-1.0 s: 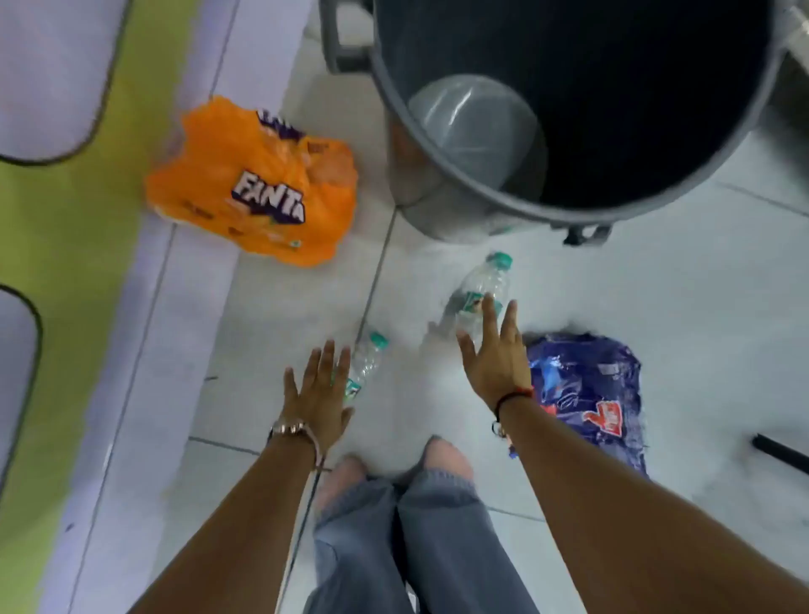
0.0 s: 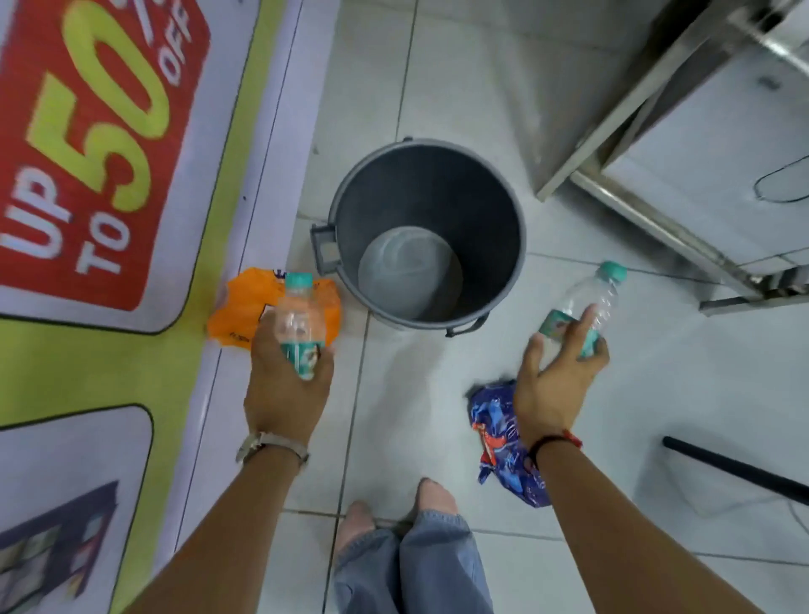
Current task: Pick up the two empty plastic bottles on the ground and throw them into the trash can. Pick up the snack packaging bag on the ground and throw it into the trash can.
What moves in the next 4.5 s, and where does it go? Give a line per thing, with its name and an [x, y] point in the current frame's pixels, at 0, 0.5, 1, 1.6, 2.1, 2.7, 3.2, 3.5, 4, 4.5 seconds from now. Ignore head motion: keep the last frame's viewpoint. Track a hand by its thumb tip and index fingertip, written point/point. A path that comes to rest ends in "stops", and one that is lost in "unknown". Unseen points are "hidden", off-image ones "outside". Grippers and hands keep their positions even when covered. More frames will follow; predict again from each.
clear plastic bottle with teal cap: [300, 328] [400, 204] [389, 262] [389, 262] [389, 262] [389, 262] [389, 262] [389, 262] [389, 262] hidden
clear plastic bottle with teal cap: [582, 313] [472, 230] [427, 259] [427, 259] [427, 259] [427, 259] [427, 259] [427, 259] [427, 259] hidden
blue Thums Up wrapper: [506, 441] [506, 441] [506, 441] [529, 434] [499, 433] [296, 342] [303, 314] [302, 312] [256, 341] [431, 197]
orange Fanta wrapper: [263, 310] [263, 310] [263, 310] [263, 310] [263, 310] [263, 310] [263, 310] [278, 308] [238, 338] [384, 206]
left hand: [330, 344]/[278, 307] [424, 233]/[390, 187] [517, 347]/[520, 306] [481, 431]/[521, 419] [463, 443]/[495, 429] [255, 371]/[283, 335] [289, 366]/[284, 308] [270, 352]/[283, 312] [222, 396]/[227, 344] [364, 236]/[379, 188]
right hand: [538, 334]/[594, 303] [461, 260]/[490, 227] [547, 412]/[573, 387] [491, 468]/[534, 447] [505, 483]/[505, 446] [316, 389]/[308, 354] [315, 361]/[311, 313] [315, 328]/[310, 310] [275, 363]/[265, 329] [457, 248]/[438, 184]

